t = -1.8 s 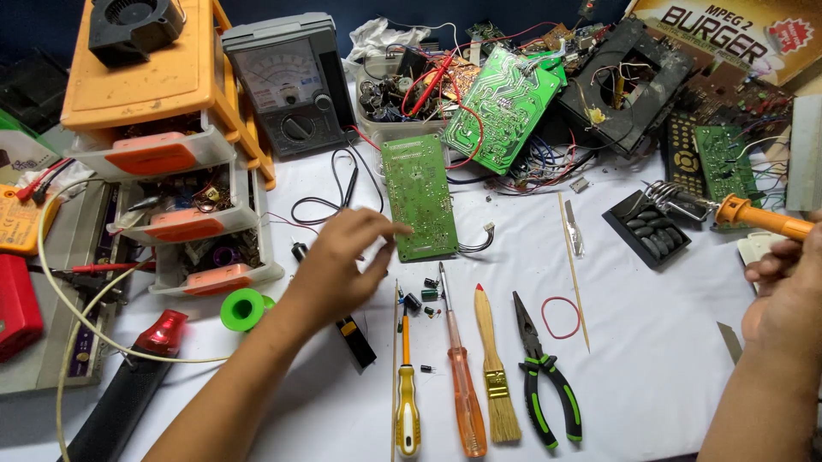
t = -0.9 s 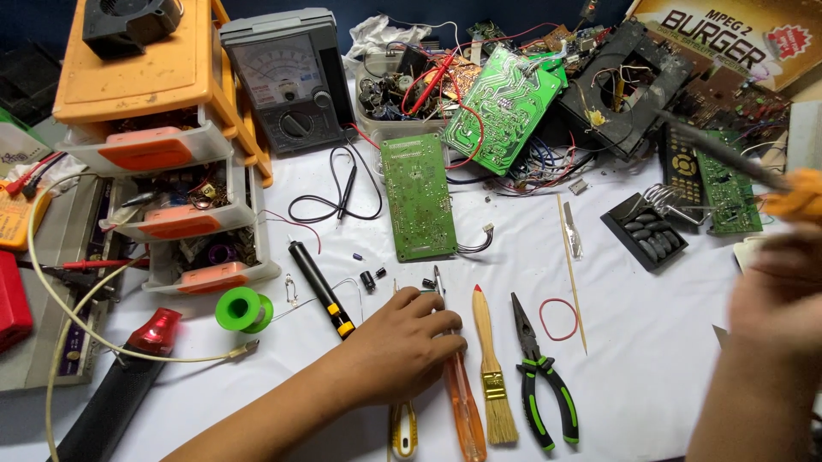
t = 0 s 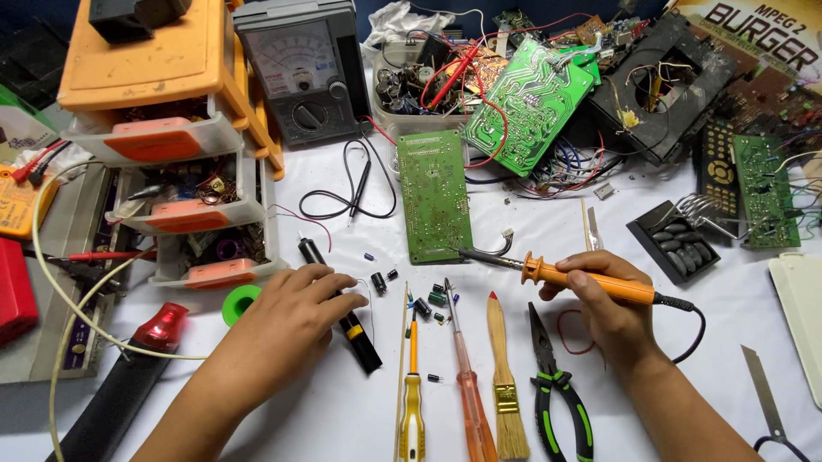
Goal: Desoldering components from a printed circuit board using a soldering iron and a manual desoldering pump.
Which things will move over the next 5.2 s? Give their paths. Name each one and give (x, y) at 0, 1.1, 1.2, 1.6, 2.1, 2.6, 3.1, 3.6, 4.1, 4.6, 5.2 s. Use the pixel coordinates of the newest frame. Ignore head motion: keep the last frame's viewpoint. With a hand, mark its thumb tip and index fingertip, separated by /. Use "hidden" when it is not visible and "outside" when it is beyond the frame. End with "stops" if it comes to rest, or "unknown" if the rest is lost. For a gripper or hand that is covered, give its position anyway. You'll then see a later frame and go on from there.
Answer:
orange soldering iron: (565, 277) (555, 286) stops
black and yellow desoldering pump: (340, 308) (360, 183) (362, 189) (365, 187) (361, 189) stops
left hand: (322, 324)/(363, 304) (352, 188)/(355, 162) (356, 191)/(360, 160) (366, 201)/(360, 163) (361, 205)/(356, 176) (358, 200)/(355, 184) stops
right hand: (572, 277)/(559, 270) (551, 285)/(541, 281) (546, 288)/(542, 281) (540, 290)/(543, 283) (544, 287)/(545, 281) stops

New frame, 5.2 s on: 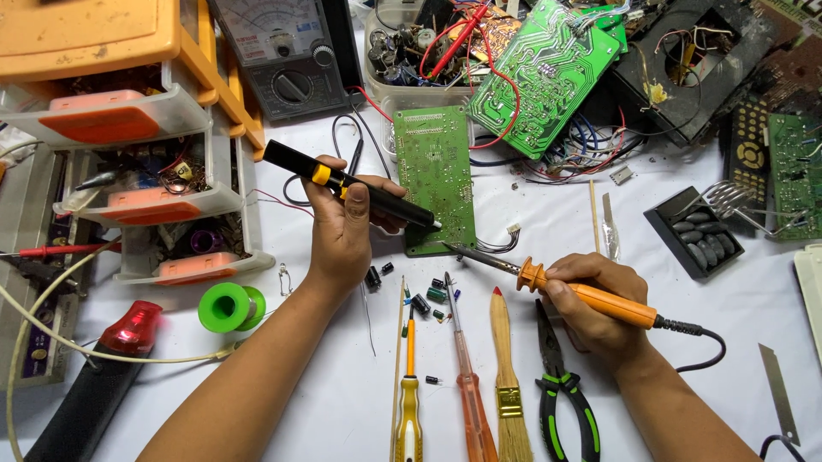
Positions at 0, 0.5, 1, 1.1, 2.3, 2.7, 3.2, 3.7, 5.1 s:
black and yellow desoldering pump: (352, 187) (352, 188) (352, 187) (351, 187) (352, 187) (351, 187) (353, 188) (353, 188) (336, 397)
left hand: (353, 188)/(350, 172) (353, 188)/(349, 171) (354, 187)/(348, 170) (354, 187)/(348, 170) (355, 188)/(349, 170) (355, 188)/(348, 171) (355, 188)/(348, 171) (355, 189)/(348, 171) (324, 416)/(349, 419)

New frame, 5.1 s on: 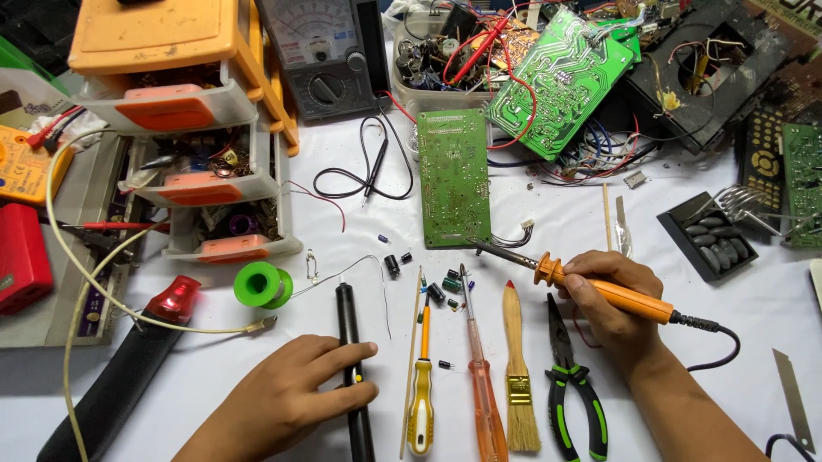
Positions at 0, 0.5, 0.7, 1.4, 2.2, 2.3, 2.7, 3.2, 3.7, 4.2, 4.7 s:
thin solder wire: (357, 263) (357, 263) (357, 263) hidden hidden hidden (440, 232) stops
left hand: (343, 382)/(366, 387) (363, 414)/(383, 391) (369, 345)/(386, 337) (381, 310)/(386, 292) (388, 278)/(389, 272) (404, 257)/(406, 253) (420, 234)/(425, 226) (424, 237)/(424, 234) stops

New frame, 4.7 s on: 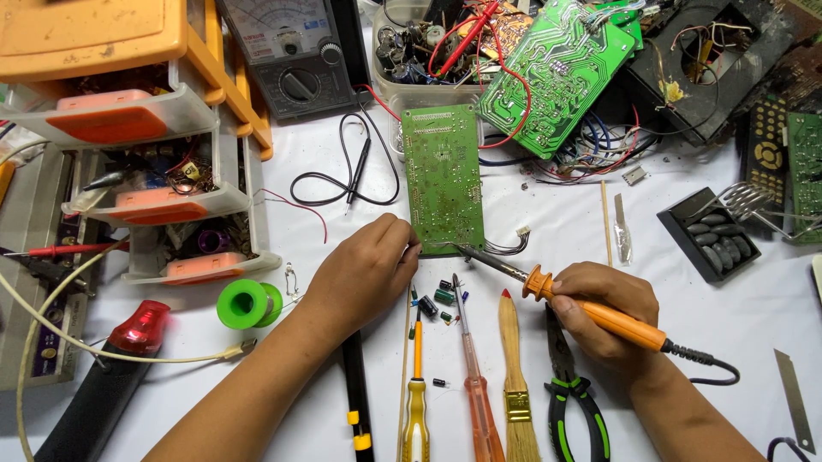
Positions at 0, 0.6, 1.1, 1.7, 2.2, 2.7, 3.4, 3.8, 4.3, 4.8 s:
thin solder wire: (428, 245) (427, 246) (397, 226) (362, 218) (348, 232) (333, 246) stops
left hand: (414, 248)/(407, 248) (409, 248)/(401, 248) (383, 233)/(386, 229) (357, 237)/(365, 222) (363, 271)/(377, 256) (342, 321)/(365, 313) (352, 325)/(363, 314) (356, 332)/(363, 317) stops

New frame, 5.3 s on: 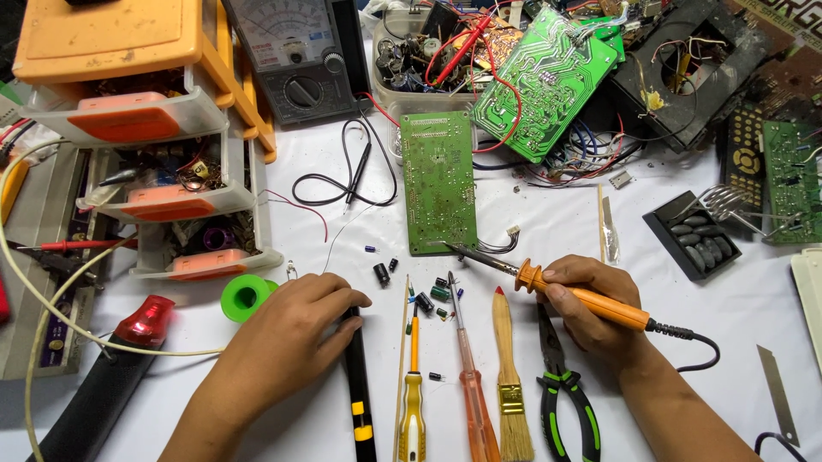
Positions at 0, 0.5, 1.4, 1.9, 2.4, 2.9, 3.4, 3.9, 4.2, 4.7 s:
left hand: (358, 323)/(365, 308) (408, 269)/(404, 228) (412, 272)/(407, 234) stops

